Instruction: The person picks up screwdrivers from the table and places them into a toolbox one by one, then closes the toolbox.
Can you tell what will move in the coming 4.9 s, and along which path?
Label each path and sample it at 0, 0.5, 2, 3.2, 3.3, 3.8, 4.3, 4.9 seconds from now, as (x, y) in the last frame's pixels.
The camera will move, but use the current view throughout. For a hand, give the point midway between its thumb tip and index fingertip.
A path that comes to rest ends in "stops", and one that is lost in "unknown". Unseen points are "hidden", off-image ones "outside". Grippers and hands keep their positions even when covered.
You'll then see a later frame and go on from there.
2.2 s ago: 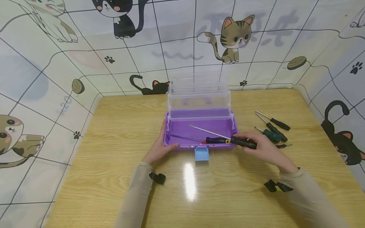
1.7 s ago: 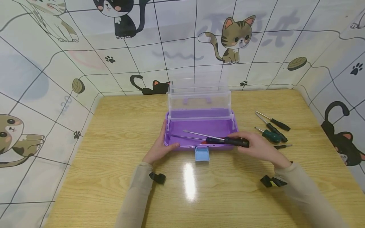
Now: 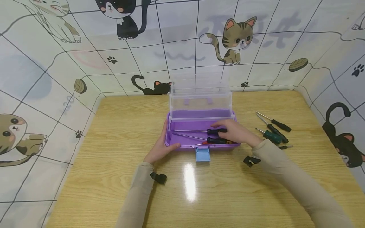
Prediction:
long screwdriver with black and yellow handle: (208, 131) (208, 125) stops
stubby green screwdriver: (270, 136) (270, 136) (270, 136) (270, 136) (270, 136) (268, 134) (263, 137) (262, 136)
right hand: (218, 130) (230, 130) (263, 120) (274, 130) (274, 130) (270, 134) (264, 137) (263, 137)

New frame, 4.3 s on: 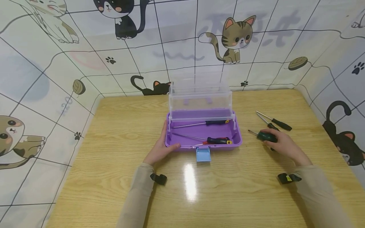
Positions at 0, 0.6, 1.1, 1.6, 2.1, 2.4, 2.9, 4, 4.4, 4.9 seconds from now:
stubby green screwdriver: (263, 136) (262, 136) (262, 135) (262, 131) (261, 129) (261, 131) (259, 132) (252, 118) (247, 112) (239, 109)
right hand: (265, 136) (264, 136) (263, 135) (264, 131) (264, 129) (264, 130) (261, 131) (254, 117) (248, 112) (241, 109)

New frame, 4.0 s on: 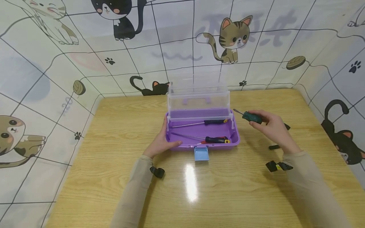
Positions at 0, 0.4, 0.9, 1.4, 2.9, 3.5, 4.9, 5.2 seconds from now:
stubby green screwdriver: (249, 117) (243, 111) (236, 108) (230, 105) (220, 87) (209, 86) (205, 87) (205, 87)
right hand: (252, 116) (246, 112) (238, 109) (233, 105) (222, 87) (212, 86) (235, 84) (243, 89)

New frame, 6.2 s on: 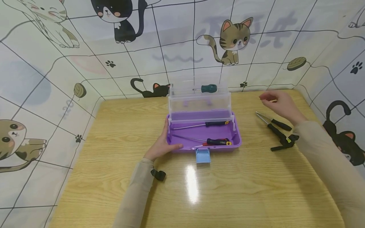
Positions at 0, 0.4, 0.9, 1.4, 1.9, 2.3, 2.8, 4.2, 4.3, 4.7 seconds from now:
right hand: (263, 99) (267, 104) (271, 110) (274, 115) (277, 119) (278, 123) (278, 123) (283, 120) (283, 119) (280, 117)

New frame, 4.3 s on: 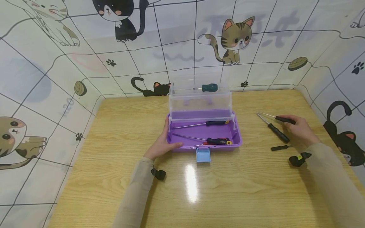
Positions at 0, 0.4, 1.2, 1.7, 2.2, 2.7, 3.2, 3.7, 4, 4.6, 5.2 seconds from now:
slim black-handled screwdriver: (278, 118) (275, 116) (261, 115) (254, 114) (247, 114) (237, 113) (227, 113) (219, 112) (216, 110) (211, 114) (209, 118)
right hand: (284, 119) (281, 116) (266, 114) (260, 114) (253, 113) (242, 113) (231, 113) (224, 112) (220, 111) (215, 114) (222, 110)

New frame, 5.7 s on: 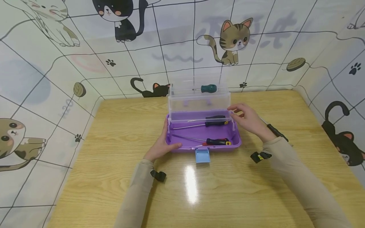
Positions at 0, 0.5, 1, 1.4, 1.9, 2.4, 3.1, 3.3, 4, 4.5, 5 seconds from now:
right hand: (232, 112) (242, 113) (253, 118) (261, 123) (272, 122) (276, 124) (276, 126) stops

